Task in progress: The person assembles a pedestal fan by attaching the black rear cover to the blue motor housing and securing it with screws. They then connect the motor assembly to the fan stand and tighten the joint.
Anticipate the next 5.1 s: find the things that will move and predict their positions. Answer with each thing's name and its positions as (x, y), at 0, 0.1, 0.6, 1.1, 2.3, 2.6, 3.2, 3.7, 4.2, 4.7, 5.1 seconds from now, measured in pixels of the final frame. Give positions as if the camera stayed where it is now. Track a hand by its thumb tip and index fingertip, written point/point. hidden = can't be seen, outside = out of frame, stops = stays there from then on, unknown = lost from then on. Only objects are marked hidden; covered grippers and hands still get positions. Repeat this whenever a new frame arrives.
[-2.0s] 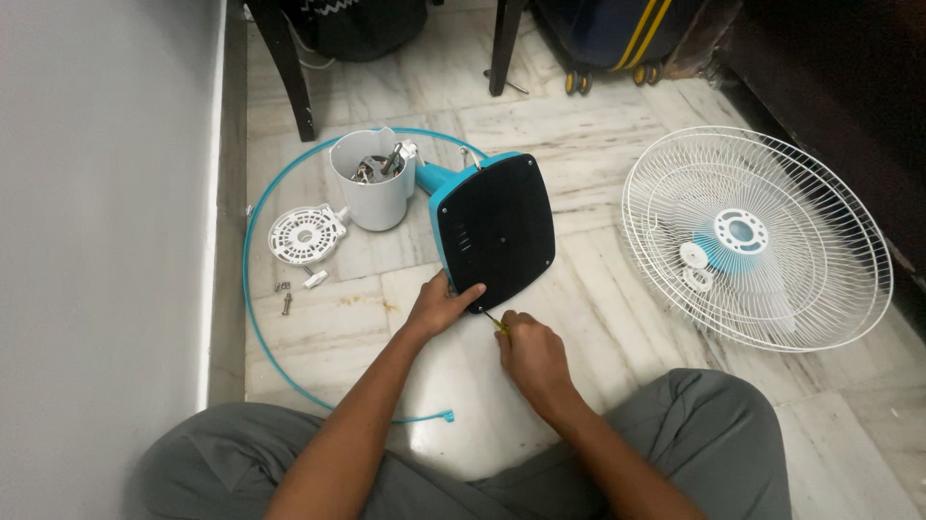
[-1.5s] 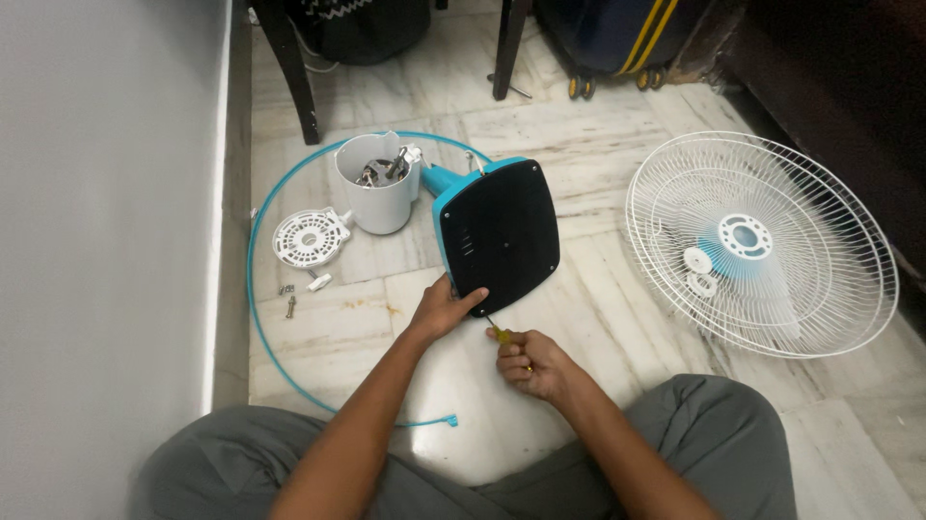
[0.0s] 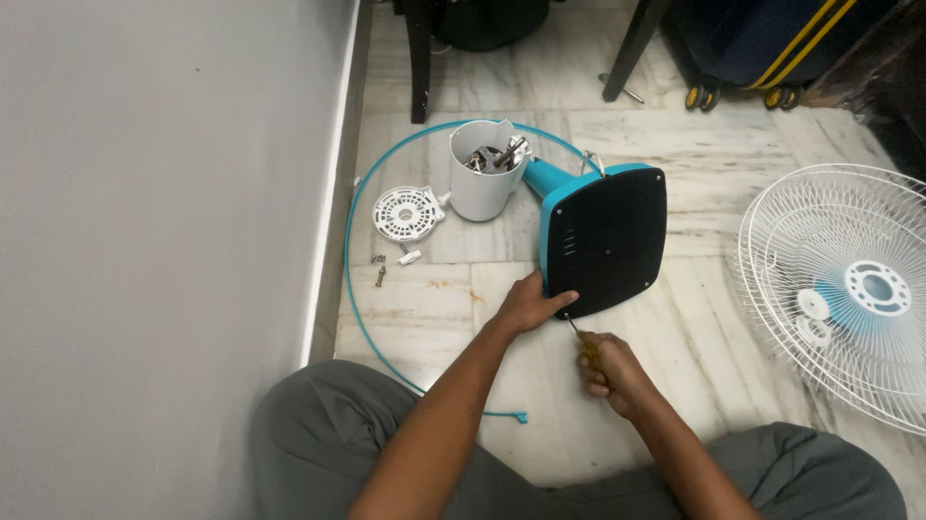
blue fan stand with black-bottomed base: (596, 235) (597, 236) (600, 236) (596, 234) (595, 231) (596, 231) (613, 238) (650, 241) (682, 255) (692, 274) (679, 296)
yellow-handled screwdriver: (586, 347) (585, 340) (584, 338) (587, 346) (579, 329) (585, 332) (694, 318) (728, 331) (708, 322) (733, 339) (749, 345)
left hand: (577, 298)/(556, 282) (576, 299)/(558, 284) (576, 298)/(557, 285) (578, 295)/(555, 277) (579, 286)/(551, 281) (577, 287)/(552, 275) (590, 285)/(574, 259) (619, 292)/(605, 250) (651, 343)/(650, 285) (699, 382)/(695, 302) (549, 232)/(544, 231)
right hand: (584, 337)/(583, 348) (583, 344)/(587, 342) (582, 340)/(581, 341) (588, 332)/(579, 339) (581, 329)/(569, 331) (582, 332)/(575, 336) (675, 314)/(669, 318) (746, 267)/(711, 282) (692, 267)/(712, 256) (723, 268)/(713, 283) (722, 277)/(719, 288)

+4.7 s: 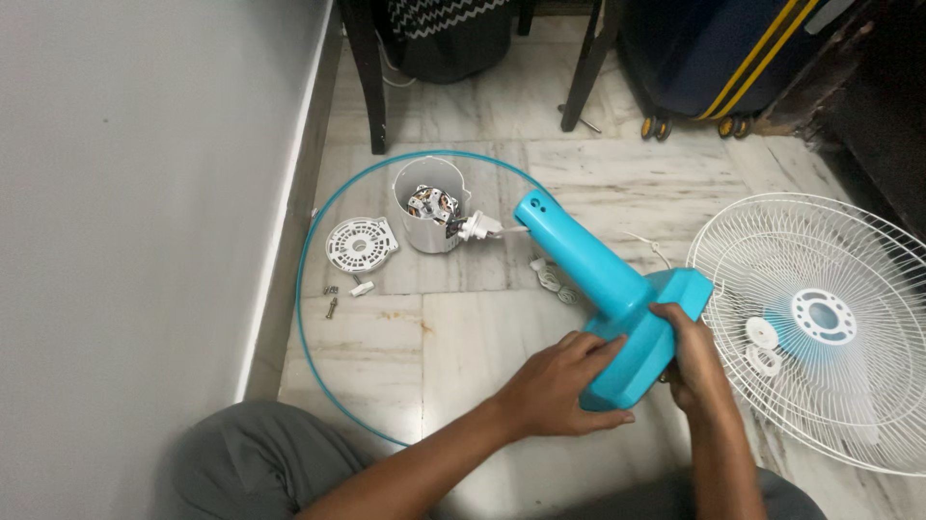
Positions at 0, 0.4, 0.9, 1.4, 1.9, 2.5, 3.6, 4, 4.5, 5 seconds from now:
blue fan stand with black-bottomed base: (625, 309) (617, 330) (620, 338) (608, 333) (628, 310) (603, 291) (599, 301) (596, 294) (592, 293) (603, 291)
fan motor in white housing: (431, 207) (431, 207) (440, 203) (442, 199) (438, 196) (436, 202) (433, 196) (423, 189) (410, 195) (415, 198)
left hand: (626, 423)/(623, 340) (495, 265)/(491, 263) (468, 236)/(491, 237) (458, 233)/(482, 239) (459, 228)/(470, 252) (467, 234)/(471, 248) (471, 238)/(499, 238) (464, 218)/(491, 222) (461, 216)/(488, 219) (473, 226)/(495, 235)
right hand: (657, 303)/(651, 317) (656, 312)/(656, 322) (668, 315)/(668, 344) (640, 306)/(653, 322) (653, 292)/(698, 266) (604, 318)/(670, 280) (590, 356)/(646, 331) (572, 355)/(633, 335) (554, 352)/(639, 312) (576, 347)/(655, 306)

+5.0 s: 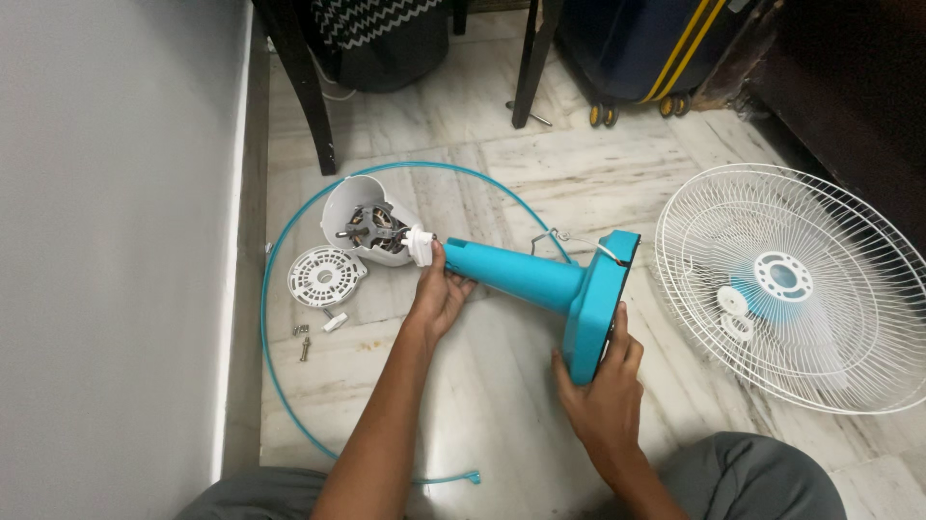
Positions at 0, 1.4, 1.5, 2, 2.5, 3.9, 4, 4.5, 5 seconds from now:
blue fan stand with black-bottomed base: (574, 292) (590, 329) (591, 326) (585, 317) (582, 295) (592, 295) (596, 294) (604, 300) (623, 300)
fan motor in white housing: (369, 222) (393, 216) (397, 217) (393, 219) (396, 220) (401, 225) (400, 228) (402, 242) (406, 278)
left hand: (434, 242)/(459, 247) (445, 259)/(477, 265) (470, 268)/(491, 266) (470, 266)/(482, 274) (467, 262)/(471, 280) (400, 265)/(392, 245) (404, 271)/(395, 250) (406, 288)/(402, 276) (442, 316)/(428, 303)
right hand: (557, 355)/(628, 303) (614, 307)/(640, 286) (617, 300)/(641, 283) (672, 305)/(657, 290) (622, 350)/(633, 332) (589, 332)/(621, 324) (592, 331)/(626, 322) (602, 333)/(645, 319) (626, 329)/(670, 318)

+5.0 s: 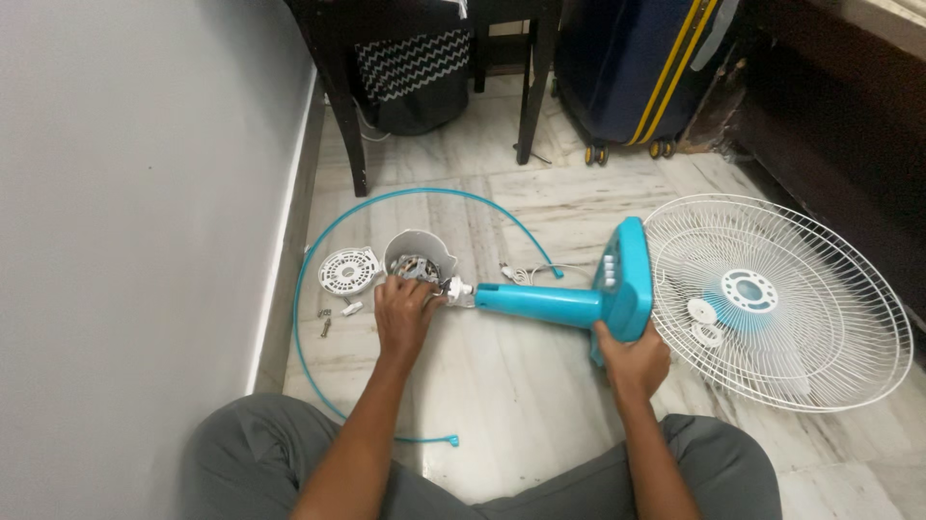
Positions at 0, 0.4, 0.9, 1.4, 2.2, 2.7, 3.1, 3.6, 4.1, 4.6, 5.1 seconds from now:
blue fan stand with black-bottomed base: (596, 300) (604, 299) (599, 295) (597, 292) (584, 289) (583, 290) (581, 288) (580, 292) (582, 289) (585, 294) (584, 298)
fan motor in white housing: (418, 267) (414, 282) (415, 282) (409, 281) stops
left hand: (444, 300)/(434, 288) (447, 295)/(437, 290) (433, 283)/(405, 239) (407, 258)/(403, 235) (400, 247)/(407, 236) stops
right hand: (597, 324)/(636, 317) (601, 324)/(639, 317) (597, 320)/(639, 308) (600, 323)/(629, 318) (588, 326)/(607, 330) (588, 325)/(611, 319) (585, 325)/(606, 324) (583, 327)/(598, 330) (584, 327)/(601, 333) (587, 345)/(615, 341) (503, 304)/(479, 317)

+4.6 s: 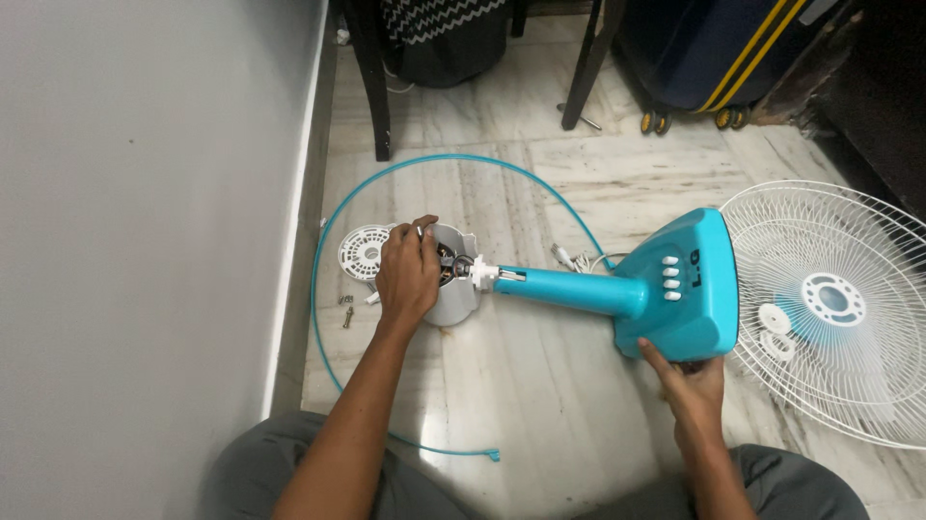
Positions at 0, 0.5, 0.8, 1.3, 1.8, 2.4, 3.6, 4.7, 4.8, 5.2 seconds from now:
left hand: (426, 233)/(432, 220) (428, 238)/(432, 224) (440, 243)/(440, 221) (455, 253)/(455, 227) (457, 246)/(454, 229) (454, 237)/(453, 230) (453, 239)/(448, 231) (451, 246)/(451, 225) (454, 248)/(442, 219) (500, 292)/(490, 290)
right hand: (645, 351)/(675, 345) (548, 301)/(517, 311) (512, 270)/(513, 273) (515, 279)/(512, 284) (530, 293)/(520, 291) (525, 301)/(524, 306) (551, 271)/(540, 297) (555, 280)/(553, 268) (565, 278)/(556, 272) (584, 270)/(558, 274)

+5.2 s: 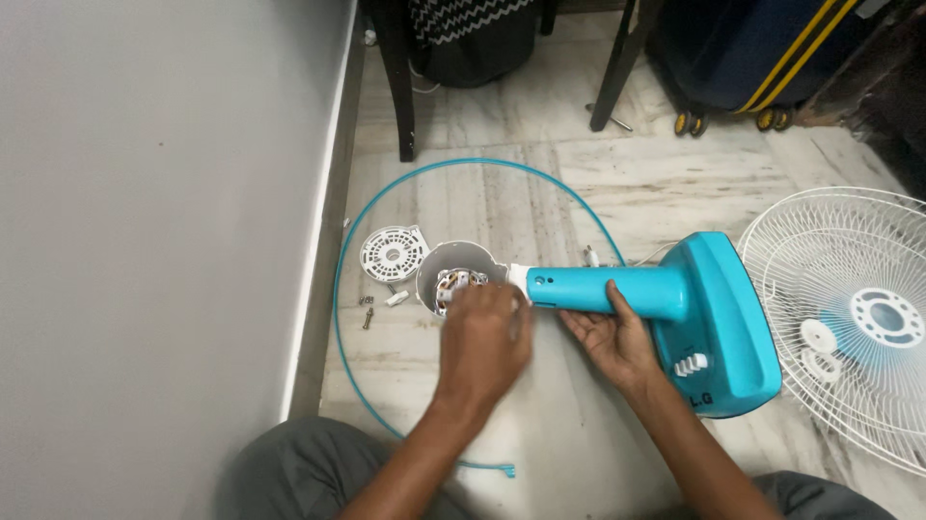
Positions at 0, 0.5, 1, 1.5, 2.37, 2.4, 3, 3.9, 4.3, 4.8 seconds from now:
blue fan stand with black-bottomed base: (686, 309) (691, 304) (688, 297) (688, 289) (685, 289) (685, 288) (686, 287) (677, 289) stops
left hand: (522, 308)/(512, 304) (525, 280)/(535, 290) (523, 282)/(527, 286) (527, 288)/(529, 291) (529, 289)/(533, 291) (529, 288)/(534, 291) (533, 290)/(532, 295) (531, 283)/(538, 288) stops
right hand: (610, 284)/(582, 285) (613, 277)/(590, 281) (610, 276)/(593, 280) (615, 265)/(594, 272) (614, 274)/(594, 280) (614, 273)/(595, 280) (615, 273)/(594, 279) (505, 323)/(513, 329) (395, 324)/(392, 307) (396, 310)/(396, 311)

